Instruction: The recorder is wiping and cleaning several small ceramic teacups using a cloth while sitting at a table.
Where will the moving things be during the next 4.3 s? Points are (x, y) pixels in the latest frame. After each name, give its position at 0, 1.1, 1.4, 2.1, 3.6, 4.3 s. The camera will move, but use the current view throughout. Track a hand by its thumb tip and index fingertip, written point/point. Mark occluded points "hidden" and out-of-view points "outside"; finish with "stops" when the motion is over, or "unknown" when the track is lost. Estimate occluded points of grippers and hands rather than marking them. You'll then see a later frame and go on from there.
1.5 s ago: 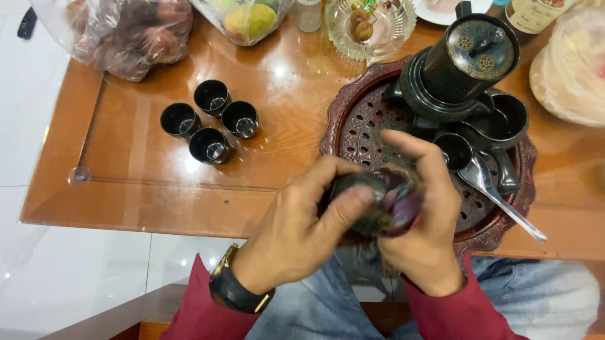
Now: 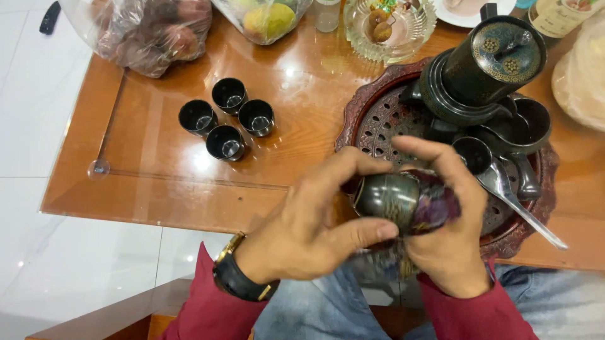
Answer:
dark ceramic teacup: (388, 202) (388, 203) (373, 204) (357, 170) (373, 210) (363, 194)
purple patterned cloth: (433, 204) (437, 197) (419, 207) (427, 191) (430, 197) (410, 189)
left hand: (403, 226)/(384, 175) (410, 248)/(387, 171) (385, 209)/(370, 203) (356, 178)/(354, 143) (365, 184)/(368, 189) (354, 168)/(385, 189)
right hand: (376, 202)/(400, 143) (374, 201)/(386, 144) (367, 206)/(408, 134) (394, 186)/(435, 132) (394, 190)/(404, 161) (392, 194)/(392, 146)

